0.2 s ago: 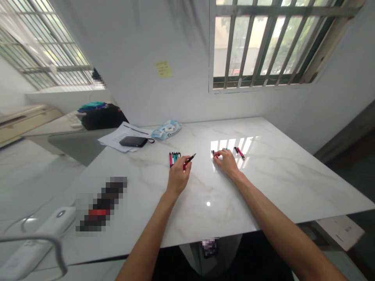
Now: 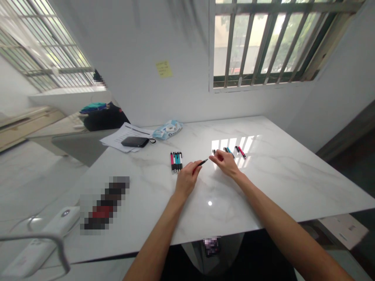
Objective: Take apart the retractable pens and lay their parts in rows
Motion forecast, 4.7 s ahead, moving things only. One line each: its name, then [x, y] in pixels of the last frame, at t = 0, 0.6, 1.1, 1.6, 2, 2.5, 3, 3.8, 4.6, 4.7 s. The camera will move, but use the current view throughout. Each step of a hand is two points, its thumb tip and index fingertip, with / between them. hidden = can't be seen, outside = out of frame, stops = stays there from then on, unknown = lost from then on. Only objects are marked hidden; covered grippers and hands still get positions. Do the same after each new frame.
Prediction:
red retractable pen (barrel): [198, 165] [202, 170] [202, 169] [200, 173] [196, 168] [200, 167] [202, 169] [202, 172] stops
silver pen tip cone: [207, 160] [207, 161] [207, 162] [217, 152] [247, 141] hidden hidden hidden hidden hidden
left hand: [201, 166]/[203, 162] [205, 171]/[208, 172] [203, 167]/[206, 172] [203, 168]/[207, 175] [200, 165]/[202, 163] [204, 167]/[206, 170] [204, 168]/[208, 171] [207, 172]/[208, 170] stops
right hand: [209, 157]/[217, 162] [206, 160]/[217, 168] [206, 163]/[207, 164] [217, 154]/[219, 152] [249, 144]/[246, 142] [213, 162]/[217, 161] [203, 163]/[206, 165] [205, 166]/[200, 157] stops

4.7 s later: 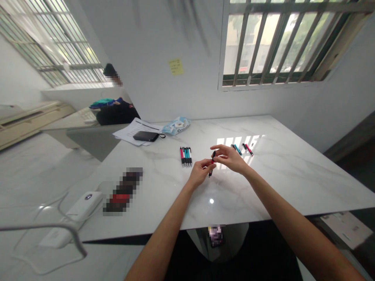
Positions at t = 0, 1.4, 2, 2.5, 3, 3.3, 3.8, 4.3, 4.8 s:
red retractable pen (barrel): [212, 165] [210, 165] [209, 165] [208, 161] [211, 147] [207, 147] [210, 149] [213, 151] [217, 154]
black pen grip section: [214, 155] [255, 145] stops
thin pen ink refill: hidden [213, 153] [209, 152] [218, 153] [230, 159] [263, 148] [261, 152] [260, 151] [258, 150]
left hand: [217, 164]/[217, 163] [216, 162]/[215, 160] [214, 160]/[215, 159] [211, 162]/[215, 161] [222, 146]/[220, 150] [216, 146]/[214, 149] [219, 148]/[217, 151] [223, 150]/[220, 154] [227, 154]/[224, 160]
right hand: [215, 160]/[210, 149] [256, 146]/[256, 143] [225, 150]/[224, 151] [223, 148]/[222, 148] [225, 156]/[225, 155] [261, 142]/[261, 142] [263, 148]/[259, 148] [253, 146]/[251, 143] [226, 156]/[221, 151]

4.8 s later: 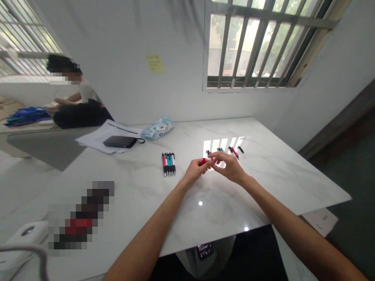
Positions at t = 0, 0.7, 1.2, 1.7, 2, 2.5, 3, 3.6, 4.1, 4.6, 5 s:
red retractable pen (barrel): [203, 162] [201, 166] [200, 165] [200, 165] [200, 165] [201, 165] [207, 161] [220, 160] [251, 151] [249, 150] [246, 153]
left hand: [214, 162]/[211, 168] [205, 159]/[210, 160] [202, 158]/[209, 158] [203, 158]/[209, 159] [203, 158]/[209, 158] [204, 157]/[210, 158] [207, 156]/[206, 151] [219, 167]/[216, 165] [214, 162]/[211, 162] stops
right hand: [212, 165]/[207, 159] [242, 151]/[237, 148] [245, 154]/[244, 151] [247, 154]/[243, 150] [247, 153]/[242, 148] [239, 152]/[237, 149] [213, 166]/[215, 163] [222, 156]/[220, 154] [256, 152]/[254, 150] [252, 151]/[250, 151] [249, 151]/[247, 151]

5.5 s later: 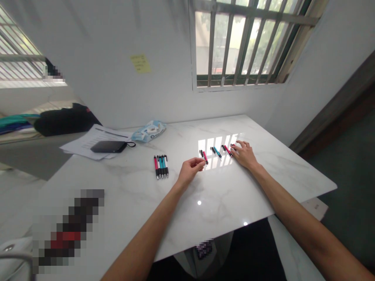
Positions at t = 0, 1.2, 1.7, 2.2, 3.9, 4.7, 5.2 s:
red retractable pen (barrel): [156, 167] [156, 167] [156, 167] [156, 167] [166, 161] [186, 172] [188, 170]
black pen grip section: [157, 173] [157, 173] [157, 173] [157, 173] [170, 156] [191, 169] [192, 168]
right hand: [233, 150]/[231, 147] [230, 147]/[229, 147] [238, 152]/[235, 148] [238, 151]/[236, 148] [233, 150]/[233, 151] [191, 161]/[201, 172] [193, 163]/[199, 168]

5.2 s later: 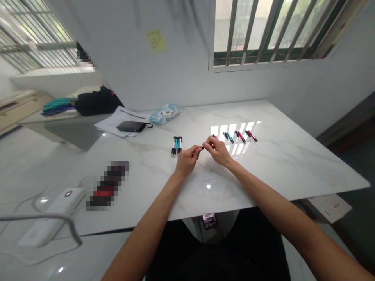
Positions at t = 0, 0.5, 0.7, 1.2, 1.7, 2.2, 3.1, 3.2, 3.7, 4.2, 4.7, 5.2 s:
black pen grip section: [202, 148] [200, 148] [199, 149] [196, 145] [197, 141] [199, 144] [195, 144] [195, 144] [195, 145] [194, 144] [195, 143] [211, 114]
silver pen tip cone: hidden [202, 145] [202, 144] [248, 121] [255, 125] [256, 129] stops
left hand: [201, 149]/[202, 150] [199, 147]/[199, 151] [197, 147]/[198, 153] [193, 148]/[196, 152] [194, 145]/[195, 145] [196, 152]/[196, 153] [204, 155]/[194, 159] stops
right hand: [203, 143]/[209, 149] [202, 143]/[202, 145] [202, 145]/[201, 144] [249, 122]/[248, 119] [256, 127]/[254, 123] [190, 144]/[205, 150] [195, 150]/[192, 139] [195, 150]/[191, 139] [196, 150]/[191, 138] [195, 149]/[192, 139] [196, 147]/[194, 137] [211, 118]/[214, 110]

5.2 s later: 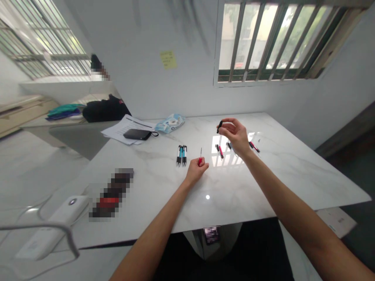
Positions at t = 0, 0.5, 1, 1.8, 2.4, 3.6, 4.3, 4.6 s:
red retractable pen (barrel): [201, 162] [200, 160] [199, 161] [202, 162] [192, 157] [195, 156] [196, 158] [198, 158]
black pen grip section: [220, 126] [266, 140] [258, 141] stops
thin pen ink refill: [201, 153] [201, 151] [201, 152] [203, 153] [206, 159] [267, 149] [266, 149] hidden
left hand: [209, 165]/[199, 167] [209, 163]/[199, 166] [208, 163]/[198, 166] [209, 164]/[202, 167] [204, 154]/[203, 156] [208, 157]/[203, 157] [209, 158]/[205, 157] [211, 159]/[206, 157]
right hand: [220, 130]/[221, 122] [266, 143]/[267, 139] [261, 142]/[260, 140] [202, 157]/[203, 157] [205, 161]/[204, 161] [269, 149]/[268, 147] [267, 148]/[266, 146] [240, 150]/[237, 143]

